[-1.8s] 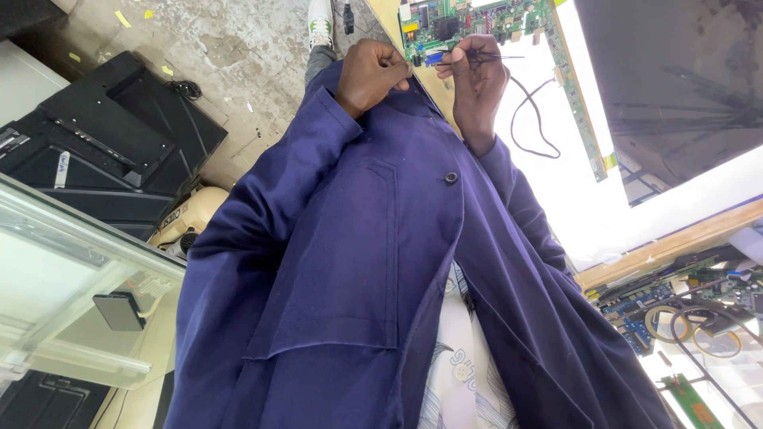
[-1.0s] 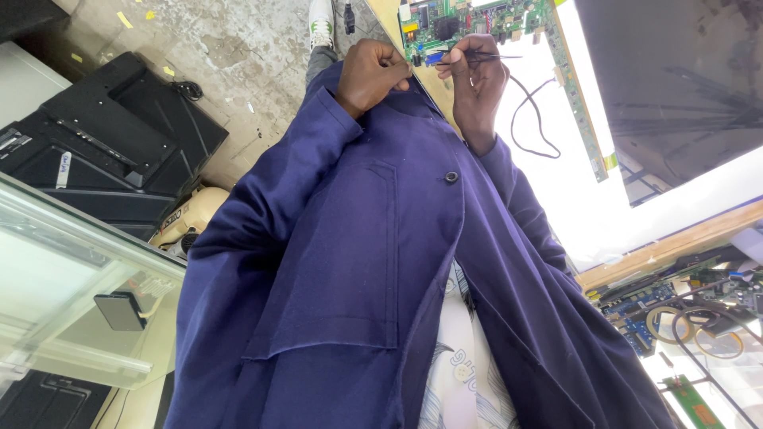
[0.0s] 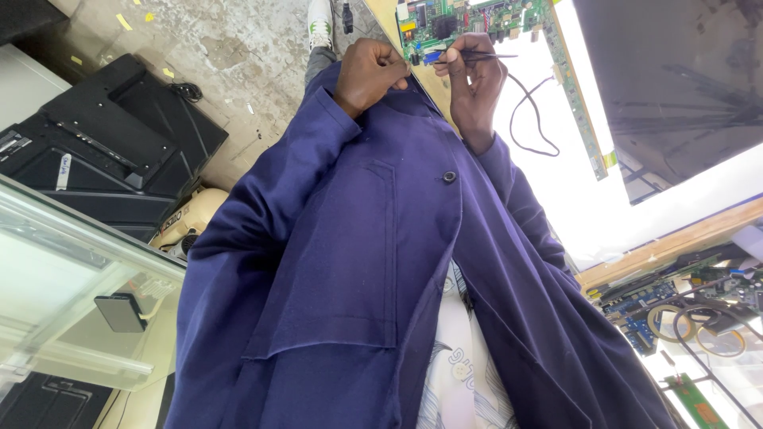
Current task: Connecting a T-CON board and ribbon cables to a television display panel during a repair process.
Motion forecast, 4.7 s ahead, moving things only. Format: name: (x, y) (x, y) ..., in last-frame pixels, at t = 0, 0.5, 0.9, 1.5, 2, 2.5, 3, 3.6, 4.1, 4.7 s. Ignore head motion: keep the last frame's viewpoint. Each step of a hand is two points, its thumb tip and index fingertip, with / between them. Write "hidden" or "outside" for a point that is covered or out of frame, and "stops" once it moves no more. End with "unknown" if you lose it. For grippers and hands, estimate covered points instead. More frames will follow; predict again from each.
black tweezers: (470, 58) (471, 59) (481, 65) (504, 62) (508, 64) (508, 64) (513, 64) (521, 72) (517, 110) (499, 172)
left hand: (409, 62)/(409, 73) (409, 63)/(409, 74) (411, 63)/(410, 74) (420, 62)/(419, 70) (421, 62)/(420, 70) (421, 62)/(420, 70) (415, 64)/(414, 71) (398, 67)/(396, 73) (391, 84)/(377, 86) (500, 192)/(517, 184)
right hand: (451, 50)/(448, 52) (453, 51)/(450, 51) (461, 56)/(459, 55) (486, 52)/(483, 54) (490, 54)/(487, 57) (491, 54)/(488, 58) (492, 54)/(490, 59) (495, 65)/(497, 63) (495, 107)/(501, 100) (472, 184)/(481, 182)

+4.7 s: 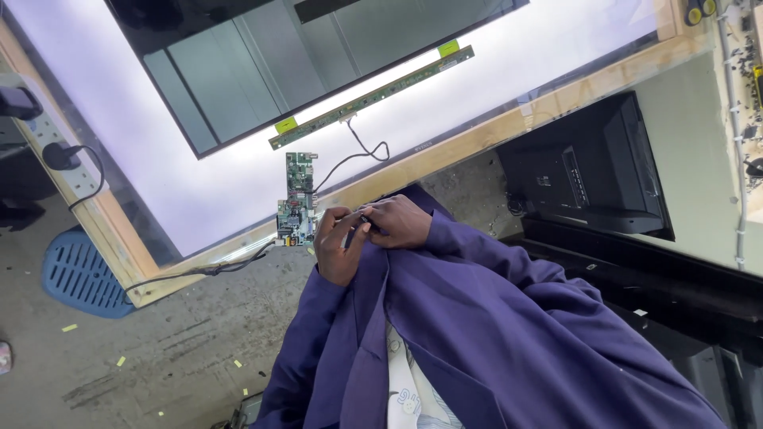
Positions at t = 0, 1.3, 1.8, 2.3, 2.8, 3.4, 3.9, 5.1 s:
black tweezers: (355, 216) (378, 187) (375, 184) (369, 185) (366, 182) stops
left hand: (365, 222)/(364, 207) (362, 166)/(373, 173) (363, 169)/(373, 173) (357, 176)/(367, 177) (360, 172)/(370, 176) stops
right hand: (366, 234)/(372, 223) (540, 10)/outside (539, 12)/outside (535, 19)/outside (537, 15)/outside (534, 20)/outside (533, 18)/outside (533, 19)/outside

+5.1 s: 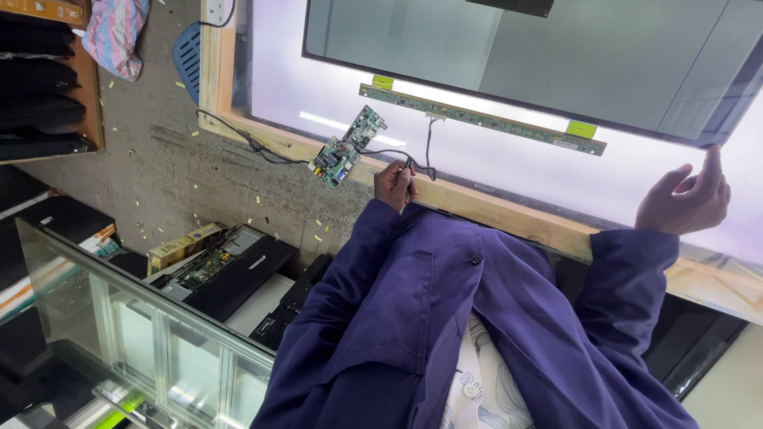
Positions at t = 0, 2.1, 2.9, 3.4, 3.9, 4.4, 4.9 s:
right hand: (695, 172)/(711, 149) (703, 175)/(718, 160) (705, 170)/(727, 147) (704, 170)/(726, 147) (707, 167)/(728, 146) (620, 153)/(627, 133) (582, 154)/(590, 129)

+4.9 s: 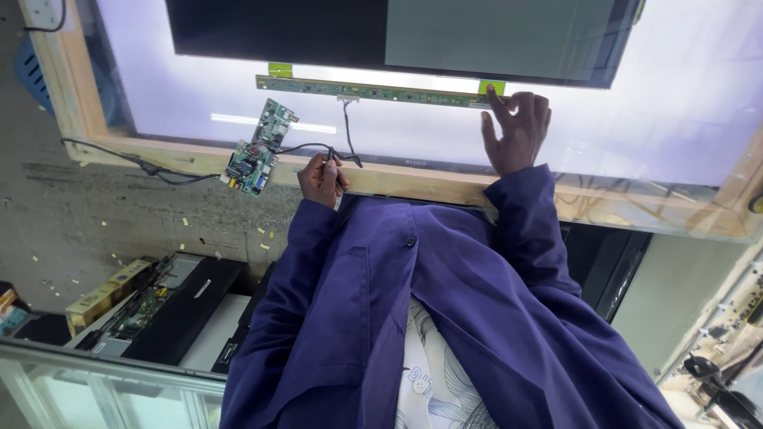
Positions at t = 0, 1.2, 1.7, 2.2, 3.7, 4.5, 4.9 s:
black tweezers: (333, 167) (303, 156) hidden hidden hidden hidden hidden
left hand: (330, 160)/(342, 167) (303, 150)/(313, 165) (279, 115)/(274, 69) (277, 119)/(277, 72) (279, 111)/(283, 63) stops
right hand: (485, 114)/(486, 89) (530, 105)/(518, 92) (500, 81)/(506, 73) (506, 78)/(506, 70) (558, 99)/(543, 88) (500, 106)/(507, 79) (486, 112)/(497, 80)

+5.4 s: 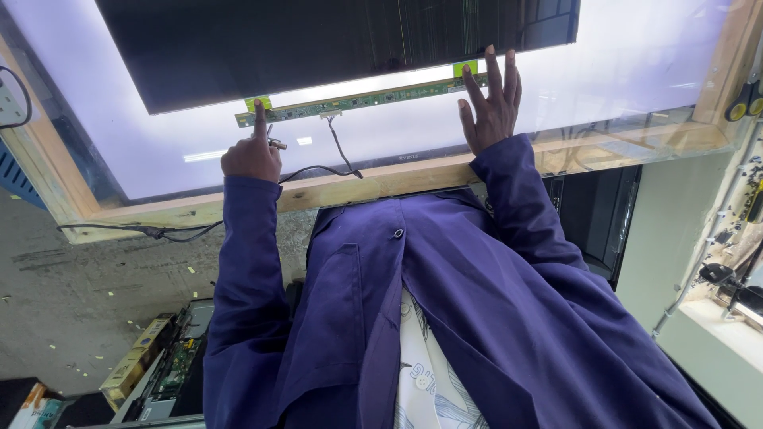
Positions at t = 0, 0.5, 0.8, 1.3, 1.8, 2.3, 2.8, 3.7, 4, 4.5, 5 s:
green TV controller circuit board: (277, 145) (277, 145) (277, 145) (277, 145) (277, 145) (277, 145) (277, 145) (277, 145) (277, 145) (266, 169) (256, 194)
left hand: (268, 146)/(256, 100) (269, 147)/(257, 101) (258, 140)/(251, 98) (215, 132)/(198, 86) (219, 135)/(203, 89) (218, 137)/(204, 94) (217, 141)/(206, 97) (209, 145)/(205, 104) (204, 162)/(204, 130) (243, 176)/(249, 162) (262, 250)/(268, 231)
right hand: (463, 98)/(464, 66) (465, 96)/(465, 68) (467, 98)/(476, 61) (475, 82)/(494, 38) (471, 85)/(491, 39) (471, 87)/(489, 43) (472, 90)/(491, 47) (483, 89)/(497, 52) (482, 88)/(495, 52) (480, 91)/(493, 55) (411, 159)/(417, 129)

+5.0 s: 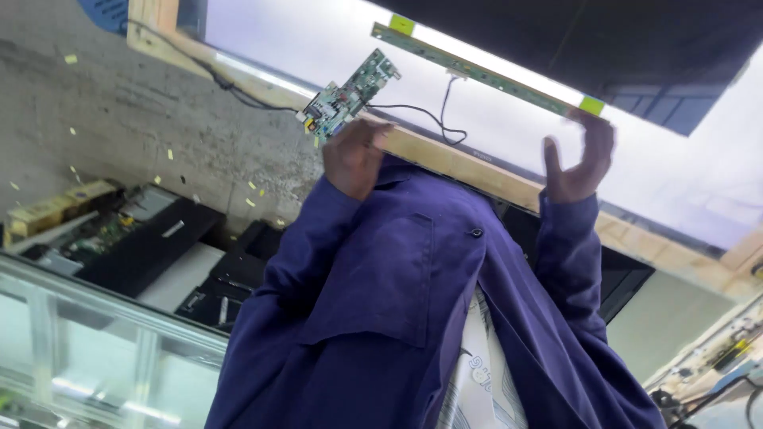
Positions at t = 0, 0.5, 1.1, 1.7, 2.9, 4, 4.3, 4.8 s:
black tweezers: hidden (359, 132) (335, 113) (317, 115) (317, 113) (317, 113) (319, 112) (323, 107)
left hand: (386, 135)/(392, 125) (319, 155)/(331, 148) (323, 142)/(328, 146) stops
right hand: (543, 141)/(568, 116) (345, 139)/(339, 138) (319, 127)/(321, 117) (309, 122)/(313, 118) (309, 123)/(311, 121) (307, 123)/(311, 121) (309, 123)/(312, 120) (314, 120)/(315, 116)

